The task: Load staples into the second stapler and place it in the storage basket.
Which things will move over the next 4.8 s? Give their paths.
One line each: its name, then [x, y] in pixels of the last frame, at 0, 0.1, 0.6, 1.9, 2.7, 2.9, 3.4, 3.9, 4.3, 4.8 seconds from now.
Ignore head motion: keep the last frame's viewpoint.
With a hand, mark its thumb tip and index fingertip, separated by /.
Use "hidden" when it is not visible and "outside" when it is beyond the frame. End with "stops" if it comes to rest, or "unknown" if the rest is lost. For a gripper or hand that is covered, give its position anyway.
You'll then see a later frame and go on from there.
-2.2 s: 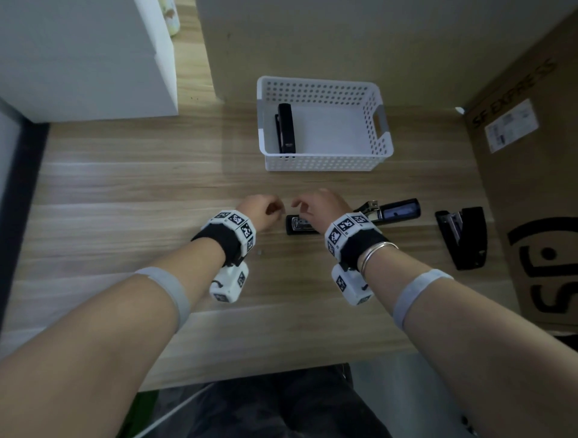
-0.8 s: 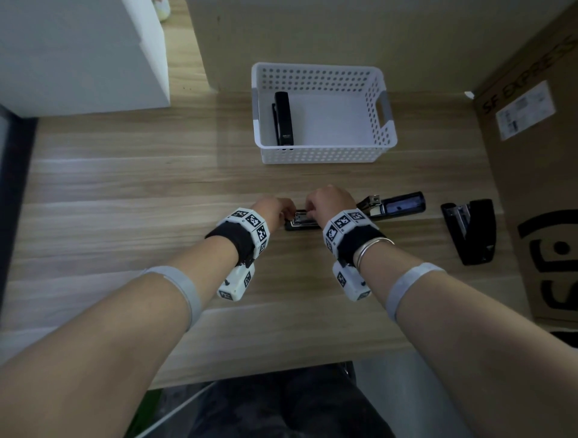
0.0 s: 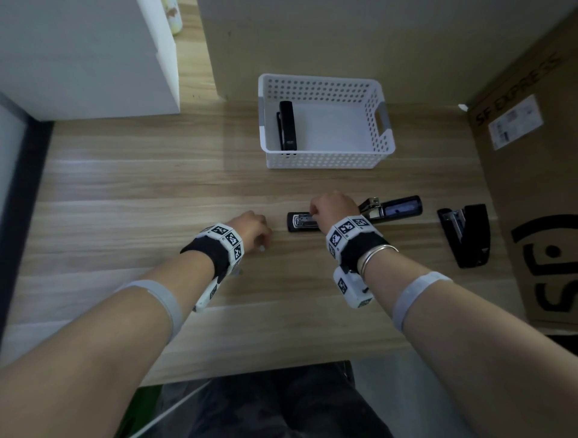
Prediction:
large black stapler: [363, 213] [363, 213] [363, 213] [362, 212] [356, 216] [355, 216] [308, 218] [315, 217] [319, 184] [321, 102]
left hand: [263, 248]/[267, 244] [266, 243]/[269, 239] [296, 218]/[292, 209] [292, 231]/[292, 211] [294, 229]/[294, 211] [294, 229]/[294, 210] [292, 230]/[292, 209] [288, 211]/[292, 205] [270, 148]/[283, 133] [264, 117]/[264, 111]
right hand: [315, 210]/[312, 211] [315, 209]/[312, 212] [301, 213]/[297, 207] [304, 216]/[307, 217] [386, 220]/[390, 215] [403, 208]/[397, 204] [313, 222]/[318, 215] [334, 235]/[329, 213] [334, 205]/[338, 193] [319, 129]/[333, 128]

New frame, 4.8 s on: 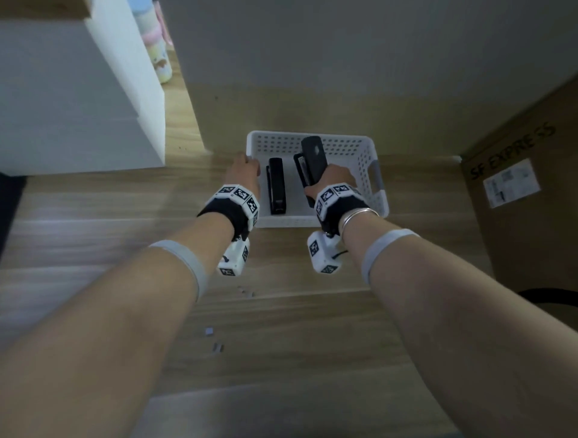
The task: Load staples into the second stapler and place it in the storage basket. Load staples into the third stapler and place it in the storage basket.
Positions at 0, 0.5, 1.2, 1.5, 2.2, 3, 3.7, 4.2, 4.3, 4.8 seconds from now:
large black stapler: [312, 164] [307, 171] [309, 178] stops
black stapler with slide-out tray: [478, 338] [478, 338] [478, 338] [496, 322] [314, 330] [330, 317] [308, 332] [313, 367] [310, 389] [332, 372]
short staple strip: [210, 331] [210, 331] [210, 331] [210, 331] [210, 331] [210, 331] [210, 331] [210, 331] [210, 331] [235, 293]
left hand: [251, 178]/[252, 170] [252, 174]/[256, 168] [344, 245]/[349, 242] [344, 259]/[351, 257] [290, 286]/[293, 274] [298, 287]/[295, 277] [253, 292]/[257, 287] [218, 315]/[222, 299] [215, 329]/[217, 311] [225, 312]/[228, 305]
right hand: [309, 190]/[323, 192] [297, 187]/[325, 172] [463, 295]/[478, 275] [464, 294]/[479, 279] [322, 293]/[300, 271] [358, 287]/[356, 278] [323, 298]/[312, 279] [311, 310]/[309, 279] [293, 302]/[295, 277] [283, 292]/[281, 290]

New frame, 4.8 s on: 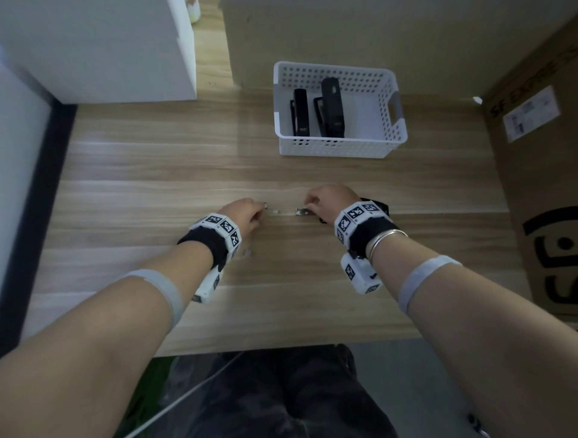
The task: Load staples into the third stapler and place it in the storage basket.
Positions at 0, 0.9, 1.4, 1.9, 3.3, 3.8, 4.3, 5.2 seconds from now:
short staple strip: [264, 207] [300, 209] hidden hidden hidden hidden hidden hidden
left hand: [255, 222]/[257, 218] [295, 210]/[295, 202] [289, 211]/[296, 205] [282, 210]/[291, 205] [308, 202]/[306, 199] [296, 199]/[292, 199] [259, 201]/[267, 196] [275, 203]/[281, 200]
right hand: [308, 201]/[306, 203] [305, 207]/[307, 210] [309, 204]/[311, 212] [305, 202]/[305, 208] [309, 200]/[305, 190] [308, 206]/[307, 204] [302, 209]/[307, 207] [317, 199]/[312, 202]

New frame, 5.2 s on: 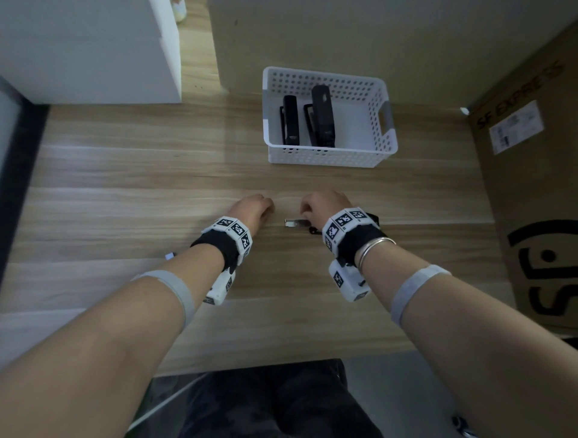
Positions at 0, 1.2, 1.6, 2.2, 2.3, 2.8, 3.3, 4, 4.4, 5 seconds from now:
left hand: [263, 213]/[270, 210] [289, 224]/[286, 216] [269, 223]/[276, 211] [251, 222]/[251, 210] [252, 222]/[251, 211] [252, 222]/[254, 212] [256, 220]/[269, 209] [294, 216]/[291, 213] [296, 216]/[297, 213] [282, 217]/[285, 216]
right hand: [307, 210]/[302, 213] [298, 217]/[300, 219] [297, 218]/[302, 216] [311, 217]/[309, 219] [308, 219]/[309, 218] [296, 219]/[301, 219] [294, 219]/[290, 222] [297, 214]/[294, 213] [298, 220]/[297, 209] [302, 218]/[299, 216]

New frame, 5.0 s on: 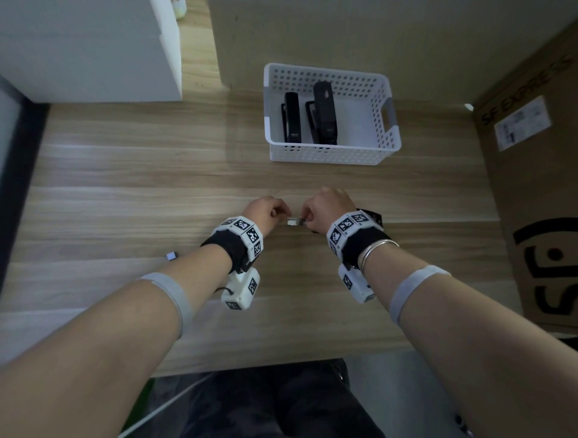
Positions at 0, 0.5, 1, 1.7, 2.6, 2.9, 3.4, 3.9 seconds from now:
small staple piece: hidden hidden [254, 215] hidden [290, 198] hidden hidden hidden
left hand: [283, 216]/[287, 215] [270, 208]/[275, 208] [239, 208]/[251, 198] [264, 208]/[268, 205] [289, 204]/[283, 198] [277, 213]/[289, 213] [271, 216]/[281, 213] [252, 233]/[259, 228]
right hand: [304, 217]/[301, 215] [301, 217]/[300, 216] [300, 218]/[302, 215] [306, 209]/[304, 209] [287, 201]/[290, 197] [302, 216]/[305, 214] stops

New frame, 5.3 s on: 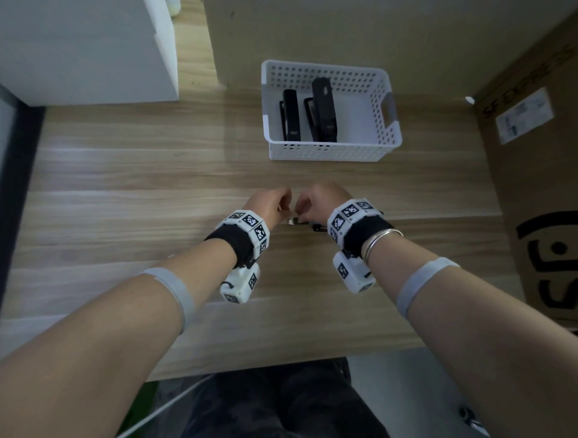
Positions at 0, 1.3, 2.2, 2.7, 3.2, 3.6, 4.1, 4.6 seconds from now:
black stapler with slide-out tray: [322, 227] [322, 227] [322, 227] [322, 227] [322, 227] [322, 227] [354, 218] [381, 214]
left hand: [290, 214]/[286, 209] [187, 258]/[195, 247] [278, 218]/[288, 201] [291, 218]/[292, 199] [279, 207]/[281, 211] [280, 210]/[277, 218] [285, 216]/[282, 228] [316, 218]/[312, 228]
right hand: [297, 218]/[294, 211] [296, 210]/[295, 212] [291, 215]/[288, 209] [292, 214]/[287, 209] [295, 216]/[297, 215] [291, 213]/[296, 213] [353, 195]/[350, 197] [381, 224]/[379, 224]

